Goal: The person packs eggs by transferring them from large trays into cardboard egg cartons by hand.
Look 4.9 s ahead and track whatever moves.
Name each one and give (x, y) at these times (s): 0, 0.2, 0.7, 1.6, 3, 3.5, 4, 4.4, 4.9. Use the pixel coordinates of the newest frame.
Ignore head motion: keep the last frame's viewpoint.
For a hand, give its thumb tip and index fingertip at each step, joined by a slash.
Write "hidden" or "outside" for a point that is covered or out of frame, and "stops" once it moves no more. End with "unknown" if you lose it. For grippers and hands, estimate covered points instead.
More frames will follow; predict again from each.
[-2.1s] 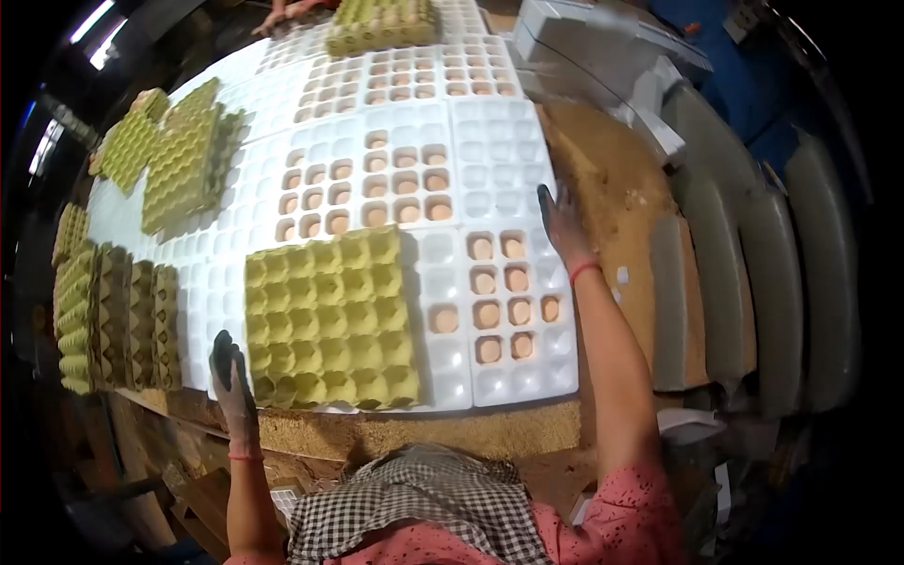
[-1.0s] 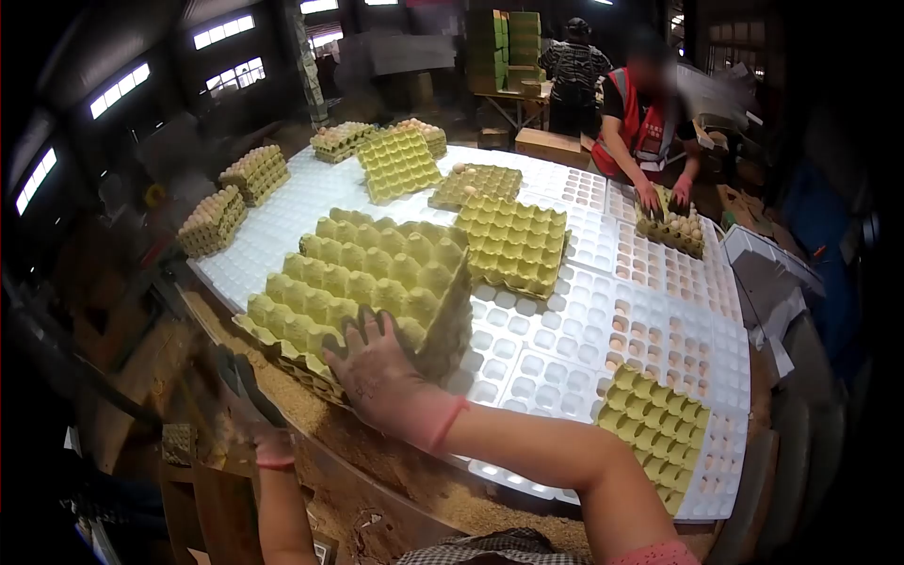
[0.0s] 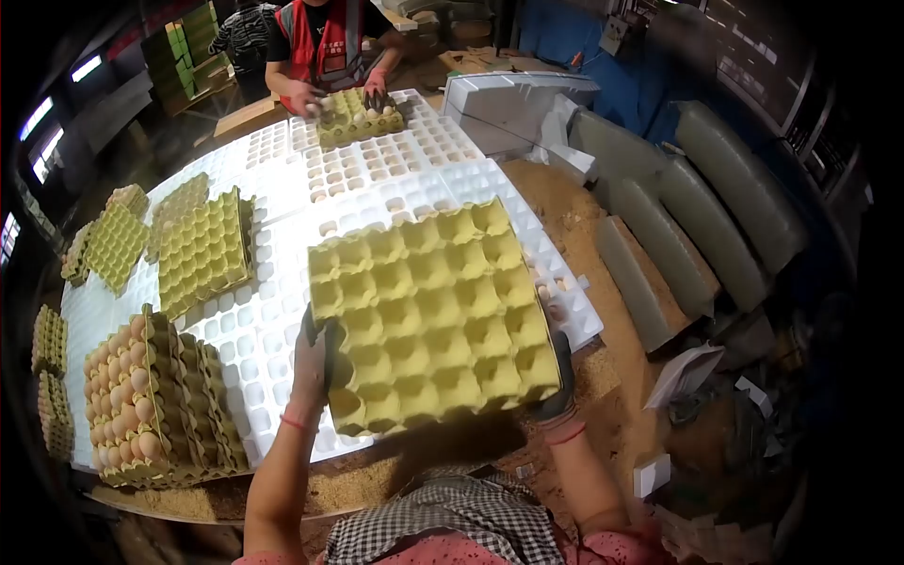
empty yellow-green cardboard egg tray: (428, 318) (429, 326) (412, 331) (412, 331) hidden hidden hidden hidden hidden
yellow-green cardboard egg tray: (124, 395) (124, 395) (124, 395) (152, 360) (465, 307) stops
large brown egg: hidden hidden hidden (547, 307) (547, 307) (547, 307) (547, 307) (547, 307) (531, 285)
left hand: (329, 322)/(323, 301) (346, 320)/(335, 296) (187, 353)/(153, 317) (80, 417)/(87, 401) (408, 325)/(400, 314) (401, 367)/(374, 355) (446, 453)/(410, 439) (447, 397)/(422, 365) (532, 324)/(531, 304)
right hand: (542, 353)/(524, 330) (521, 344)/(515, 323) (503, 326)/(508, 293) (203, 387)/(203, 330) (558, 290)/(556, 267) (551, 422)/(540, 421) (595, 383)/(588, 369) (623, 320)/(623, 299) (551, 294)/(544, 269)

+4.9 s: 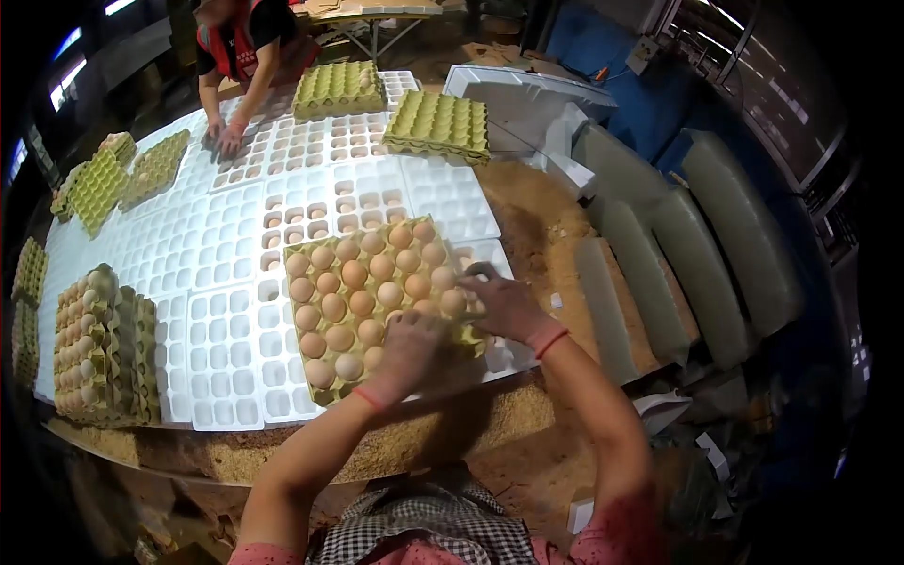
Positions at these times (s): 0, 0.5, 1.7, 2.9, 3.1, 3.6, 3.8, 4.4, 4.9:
left hand: (439, 346)/(442, 322) (442, 318)/(433, 301) (393, 228)/(408, 201) (437, 166)/(433, 157) (415, 164)/(410, 152) (289, 200)/(284, 192) (305, 233)/(304, 202) (303, 224)/(307, 216) (339, 219)/(344, 208)
right hand: (470, 316)/(466, 286) (461, 283)/(447, 262) (441, 229)/(433, 209) (442, 197)/(447, 186) (456, 190)/(468, 177) (389, 247)/(379, 224) (384, 275)/(370, 256) (422, 291)/(415, 263) (392, 228)/(389, 220)

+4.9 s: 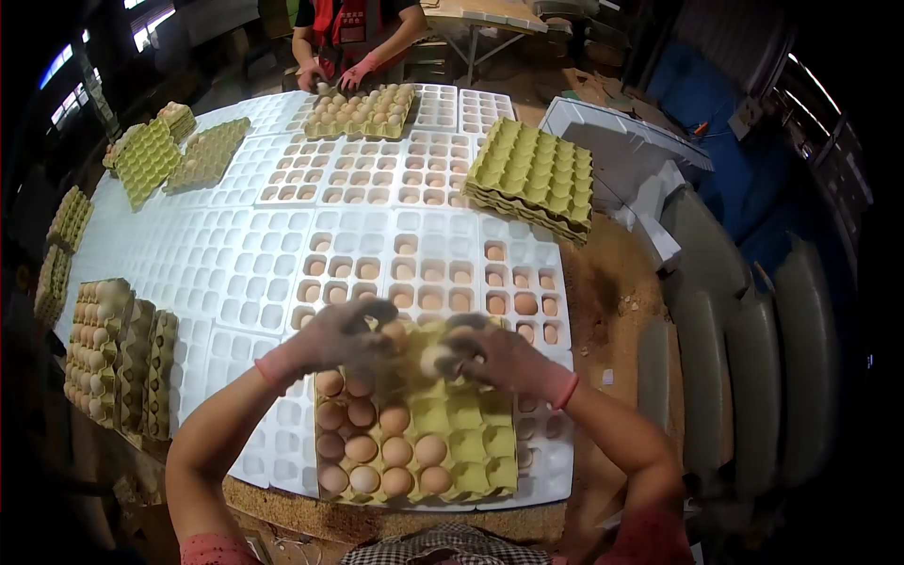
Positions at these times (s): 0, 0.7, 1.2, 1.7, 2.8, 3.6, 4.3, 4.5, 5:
stack of empty cardboard egg trays: (533, 175) (533, 175) (533, 175) (533, 175) (533, 175) (532, 175) (528, 156) (525, 168) (527, 167)
brown egg: hidden hidden hidden hidden (280, 387) (359, 269) hidden hidden hidden
pale brown egg: hidden hidden hidden hidden (354, 410) (572, 263) (588, 216) (582, 249) hidden
left hand: (383, 329)/(393, 309) (445, 215)/(445, 206) (442, 227)/(442, 202) (356, 228)/(349, 208) (285, 380)/(288, 359) (354, 277)/(356, 253) (528, 222)/(529, 206) (533, 239)/(538, 216) (476, 206)/(485, 174)
right hand: (447, 359)/(448, 336) (447, 217)/(456, 205) (446, 241)/(450, 223) (370, 327)/(361, 297) (368, 413)/(367, 389) (576, 236)/(565, 245) (590, 189)/(586, 186) (579, 220)/(584, 213) (545, 224)/(557, 205)

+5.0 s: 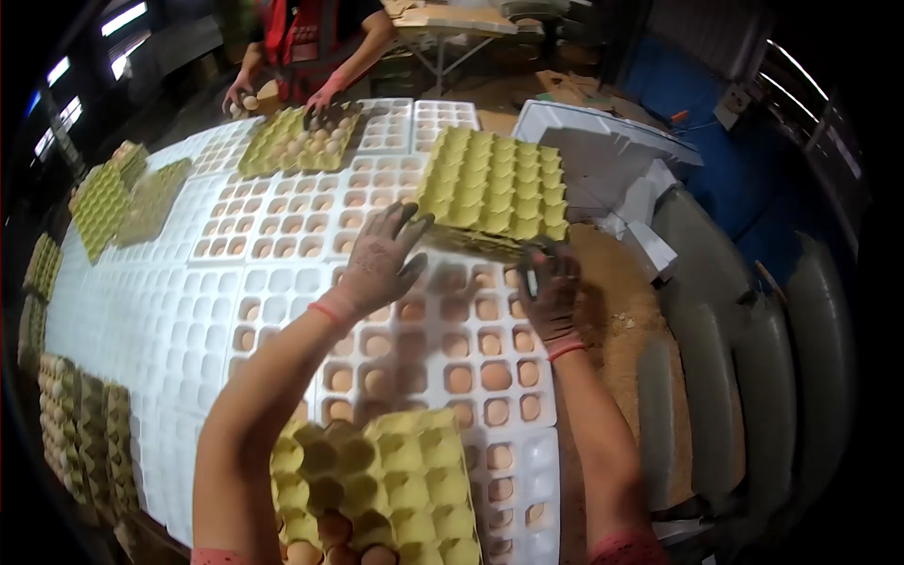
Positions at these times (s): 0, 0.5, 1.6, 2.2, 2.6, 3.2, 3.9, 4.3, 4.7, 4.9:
brown egg: hidden hidden hidden hidden hidden hidden (464, 365) (145, 431) (120, 263) (124, 215)
left hand: (417, 261)/(426, 216) (212, 551)/(184, 520) outside outside outside outside outside/(184, 550) (159, 443)/(135, 388) (133, 238)/(137, 239) (133, 214)/(138, 213)
right hand: (517, 271)/(531, 246) outside/(362, 561) (475, 503)/(503, 472) (551, 529)/(559, 508) (563, 536)/(566, 518) (496, 393)/(482, 368) (464, 362)/(456, 338) (148, 443)/(149, 429) (367, 497)/(391, 467) (334, 506)/(348, 477)

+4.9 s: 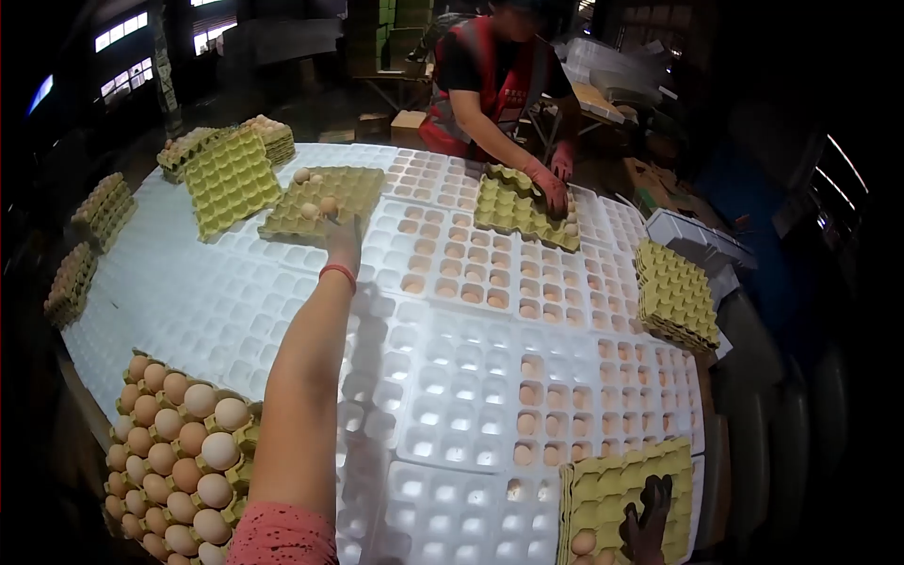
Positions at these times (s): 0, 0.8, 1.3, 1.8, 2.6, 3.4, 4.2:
yellow-green cardboard egg tray: (626, 511) (626, 511) (626, 511) (626, 511) (626, 511) (449, 536) outside
white egg: outside outside (651, 559) hidden hidden hidden hidden
brown egg: (603, 557) (603, 557) (652, 550) (545, 481) hidden hidden hidden
left hand: (352, 214)/(349, 213) (581, 554)/(602, 531) outside/(603, 556) (485, 542)/(486, 517) outside/(537, 546) unknown
right hand: (629, 510)/(656, 479) outside/(645, 561) outside/(643, 550) (543, 521)/(547, 500) (571, 438)/(585, 407) outside/(583, 551) (243, 533)/(247, 501)

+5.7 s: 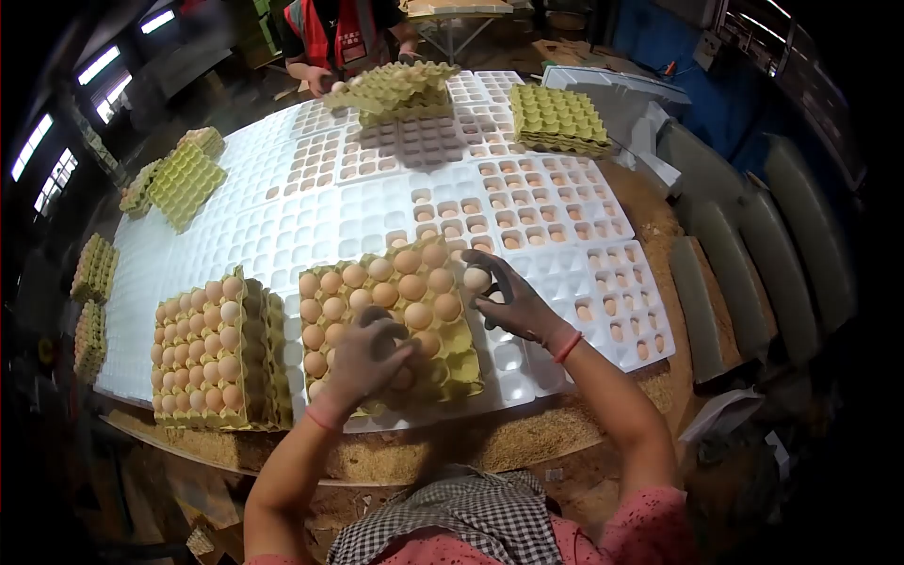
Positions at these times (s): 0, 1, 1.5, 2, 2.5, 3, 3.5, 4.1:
brown egg: hidden hidden (440, 276) (438, 234) (560, 177) hidden hidden hidden
brown egg: hidden hidden hidden (358, 228) (401, 194) (434, 169) hidden hidden
left hand: (409, 351)/(404, 326) (566, 248)/(565, 235) (382, 213)/(374, 187) (349, 238)/(358, 220) (376, 282)/(387, 247) (433, 179)/(433, 162) (414, 166)/(409, 152) (341, 290)/(350, 257)
right hand: (465, 311)/(464, 273) (581, 248)/(580, 239) (436, 253)/(423, 230) (430, 262)/(426, 229) (550, 193)/(563, 182) (466, 177)/(471, 162) (442, 158)/(449, 145) (410, 301)/(404, 268)

